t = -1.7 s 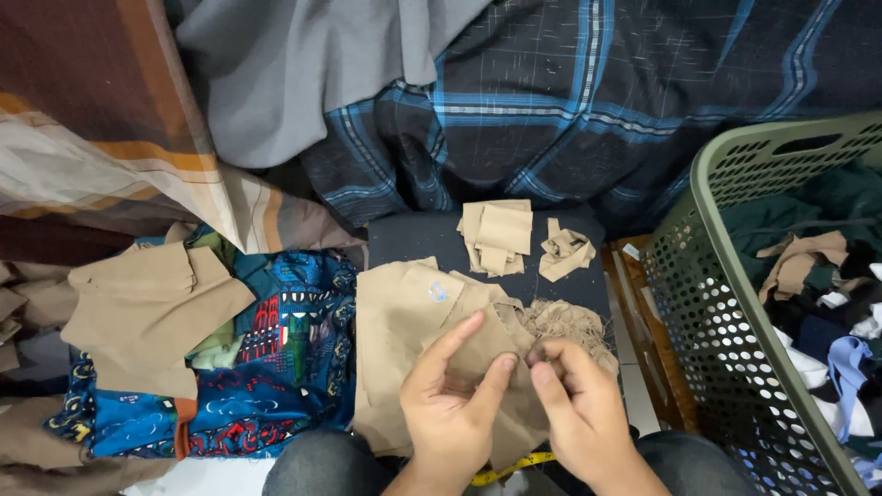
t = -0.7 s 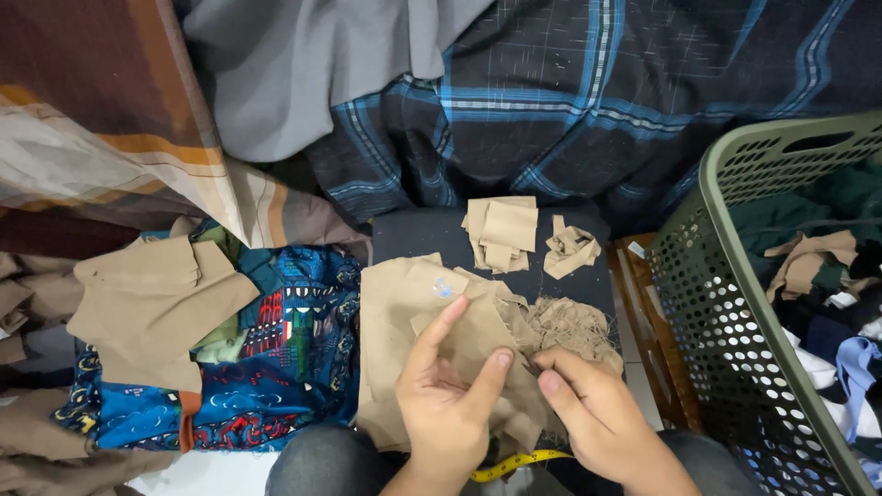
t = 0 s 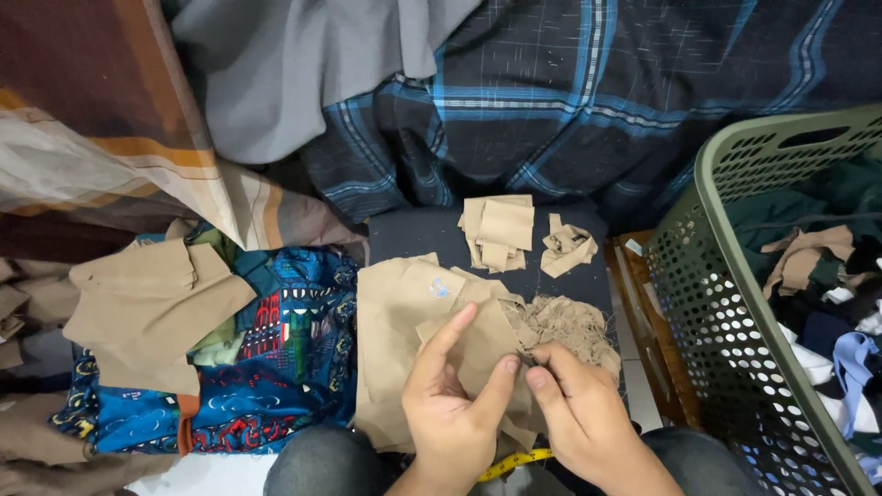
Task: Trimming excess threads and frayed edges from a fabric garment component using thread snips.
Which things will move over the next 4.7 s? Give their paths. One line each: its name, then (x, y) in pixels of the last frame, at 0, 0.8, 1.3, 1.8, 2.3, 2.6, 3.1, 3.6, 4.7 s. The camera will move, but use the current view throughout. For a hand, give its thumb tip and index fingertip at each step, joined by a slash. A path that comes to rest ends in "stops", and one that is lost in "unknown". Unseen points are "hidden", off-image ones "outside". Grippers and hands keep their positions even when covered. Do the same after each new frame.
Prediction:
metal thread snips: (528, 360) (528, 358) (525, 360) (528, 359) (532, 354) (533, 354) (565, 339) (558, 370) (523, 356)
right hand: (535, 368)/(531, 380) (532, 367)/(529, 379) (534, 369)/(527, 383) (534, 370)/(527, 377) (537, 366)/(531, 379) (538, 366)/(537, 384) (556, 344)/(540, 348) (524, 376)/(532, 378) (531, 370)/(526, 356)

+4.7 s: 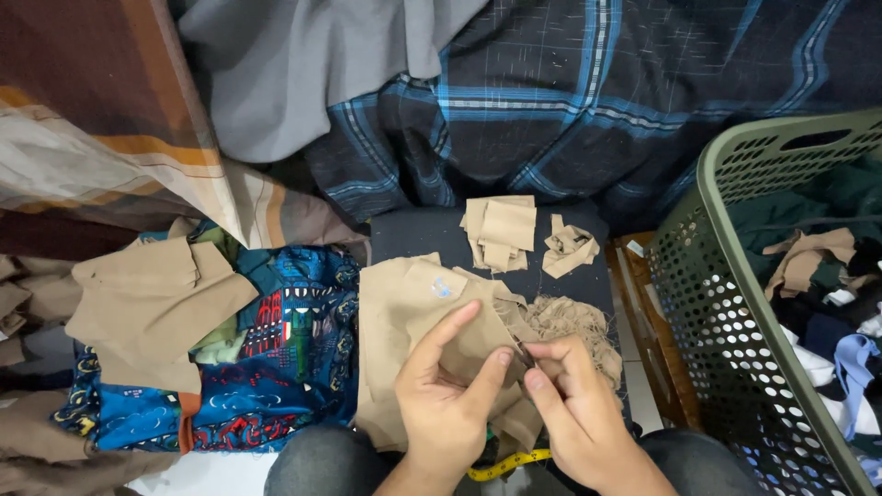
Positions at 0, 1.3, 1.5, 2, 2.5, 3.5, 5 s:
small tan fabric piece: (475, 340) (486, 350) (486, 350) (482, 350) (482, 351) (489, 356) (475, 341)
metal thread snips: (525, 355) (529, 356) (529, 356) (528, 357) (530, 357) (537, 365) (562, 355)
left hand: (504, 350)/(473, 307) (516, 358)/(494, 320) (516, 358)/(493, 318) (513, 358)/(491, 317) (515, 359)/(491, 317) (518, 363)/(496, 321) (503, 349)/(477, 308)
right hand: (533, 370)/(528, 356) (534, 370)/(533, 355) (536, 371)/(533, 355) (533, 370)/(531, 356) (536, 370)/(532, 358) (535, 373)/(534, 359) (561, 359)/(546, 338)

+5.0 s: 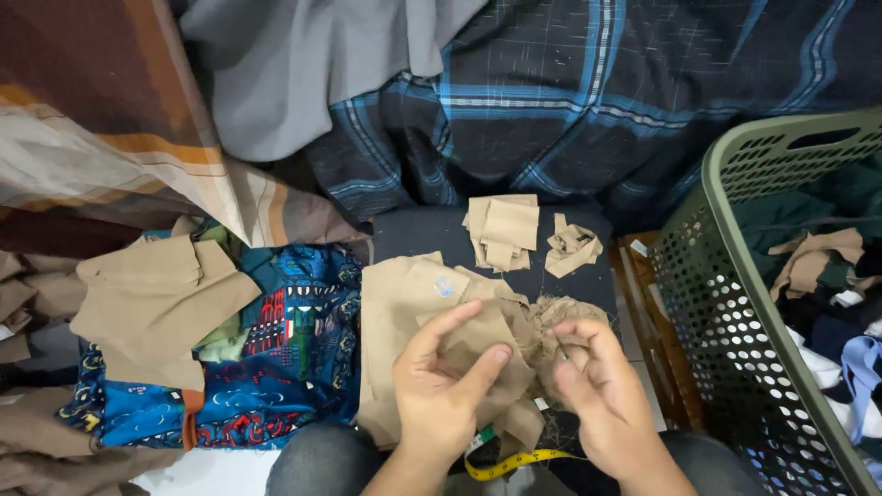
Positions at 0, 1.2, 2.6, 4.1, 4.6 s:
small tan fabric piece: (477, 340) (478, 343) (482, 350) (504, 351) (489, 344)
metal thread snips: (565, 355) (530, 364) (537, 369) (579, 359) (571, 369)
left hand: (505, 348)/(479, 307) (504, 354)/(473, 310) (510, 360)/(478, 316) (546, 379)/(534, 336) (520, 359)/(497, 312)
right hand: (564, 359)/(549, 337) (532, 379)/(534, 367) (533, 378)/(539, 364) (545, 357)/(543, 357) (538, 369)/(541, 350)

